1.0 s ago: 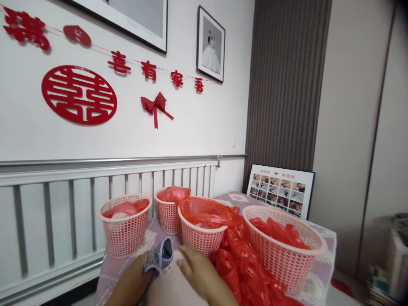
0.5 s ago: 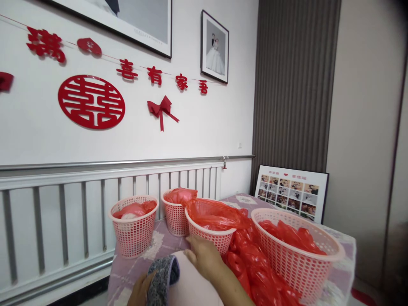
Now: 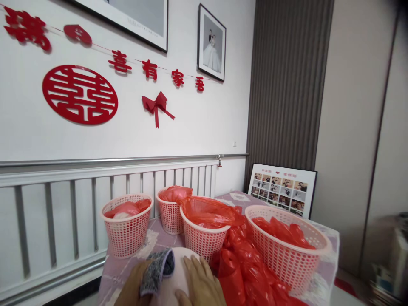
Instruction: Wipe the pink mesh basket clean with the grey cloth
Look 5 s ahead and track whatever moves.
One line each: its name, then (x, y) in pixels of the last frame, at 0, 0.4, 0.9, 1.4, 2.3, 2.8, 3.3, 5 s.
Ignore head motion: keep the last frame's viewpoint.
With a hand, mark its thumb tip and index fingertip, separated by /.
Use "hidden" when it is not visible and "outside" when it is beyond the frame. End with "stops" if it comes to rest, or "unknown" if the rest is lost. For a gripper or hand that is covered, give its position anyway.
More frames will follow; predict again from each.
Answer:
pink mesh basket: (177, 282) (173, 283) (174, 283) (179, 283) (168, 291) (173, 294) (167, 298) (170, 284)
grey cloth: (157, 272) (167, 254) (164, 253) (160, 255) (153, 258) (152, 290) (174, 252) hidden
left hand: (151, 281)/(160, 258) (174, 245)/(180, 245) (165, 248)/(171, 246) unknown
right hand: (180, 294)/(185, 258) (174, 295)/(182, 259) (183, 291)/(184, 258) (182, 291)/(181, 264) (182, 289)/(182, 264) (183, 286)/(184, 258) (183, 287)/(186, 254) (182, 280)/(183, 259)

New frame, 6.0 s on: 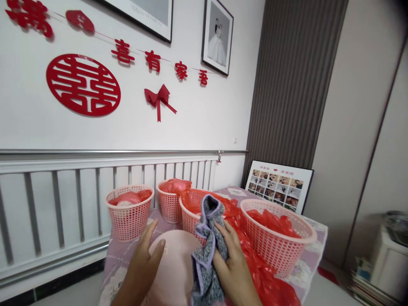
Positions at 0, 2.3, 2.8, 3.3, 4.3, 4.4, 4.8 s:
pink mesh basket: (173, 270) (176, 287) (167, 282) (166, 280) (162, 276) (163, 277) (166, 282)
grey cloth: (208, 251) hidden (196, 277) (195, 282) (194, 293) (195, 296) outside
left hand: (161, 242)/(157, 224) (163, 248)/(162, 235) (162, 248)/(159, 236) unknown

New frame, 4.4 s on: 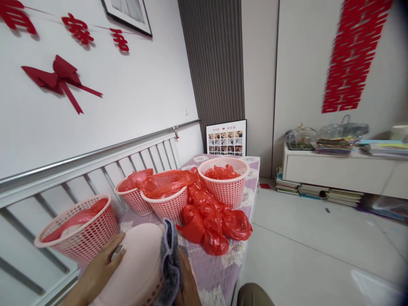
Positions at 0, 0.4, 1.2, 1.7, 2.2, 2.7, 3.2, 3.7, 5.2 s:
pink mesh basket: (137, 270) (142, 272) (141, 272) (141, 271) (136, 270) (143, 269) (142, 268) (142, 267) (146, 270)
grey cloth: (170, 265) (185, 272) (184, 269) (183, 265) (166, 260) (168, 256) (169, 252) (177, 262) hidden
left hand: (123, 246)/(125, 234) (123, 246)/(124, 235) (124, 246)/(124, 234) (124, 246)/(125, 235) (124, 246)/(125, 235) (129, 240)/(130, 228) unknown
right hand: (172, 276)/(174, 250) (183, 277)/(183, 261) (182, 274)/(181, 258) (180, 272)/(181, 250) (168, 277)/(172, 249) unknown

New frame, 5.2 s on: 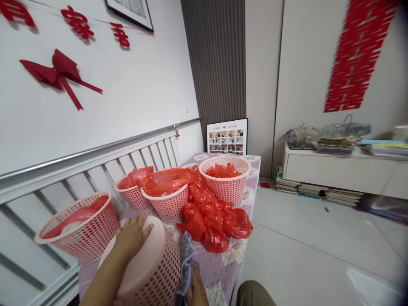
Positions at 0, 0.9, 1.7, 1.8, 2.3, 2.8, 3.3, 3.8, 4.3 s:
grey cloth: hidden (182, 260) (192, 263) (187, 261) (186, 259) (176, 250) (194, 267) (169, 255) hidden
left hand: (149, 224)/(146, 214) (149, 225)/(147, 214) (157, 231)/(155, 218) stops

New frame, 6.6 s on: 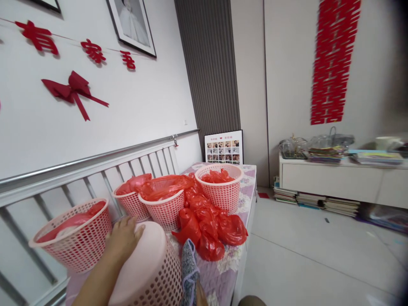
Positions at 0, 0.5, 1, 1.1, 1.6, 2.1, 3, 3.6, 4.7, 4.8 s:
pink mesh basket: (147, 270) (143, 272) (140, 274) (139, 275) (139, 279) (132, 280) (132, 283) (139, 282) (133, 283) (131, 283)
grey cloth: hidden (161, 254) (185, 273) (179, 268) (188, 278) (163, 250) (161, 251) (185, 271) (176, 268) (170, 264)

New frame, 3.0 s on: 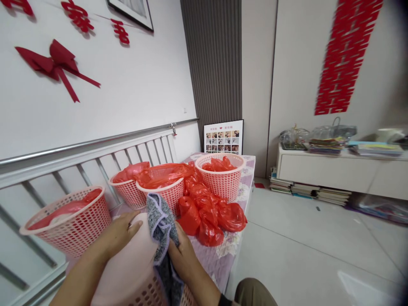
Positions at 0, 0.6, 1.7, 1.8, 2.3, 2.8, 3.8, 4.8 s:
pink mesh basket: (133, 268) (139, 266) (133, 267) (132, 268) (138, 269) (131, 274) (123, 283) (123, 283)
grey cloth: (163, 238) (186, 255) (177, 254) (171, 250) (192, 267) (179, 262) hidden (188, 266)
left hand: (141, 220)/(141, 211) (141, 220)/(139, 210) (141, 220)/(139, 210) (141, 220)/(139, 210) (141, 220)/(139, 210) (141, 229)/(144, 217) (158, 294)/(170, 272) unknown
right hand: (165, 233)/(162, 216) (185, 260)/(182, 250) (174, 268)/(178, 246) (168, 272)/(175, 243) (188, 277)/(188, 265) (179, 289)/(181, 264) unknown

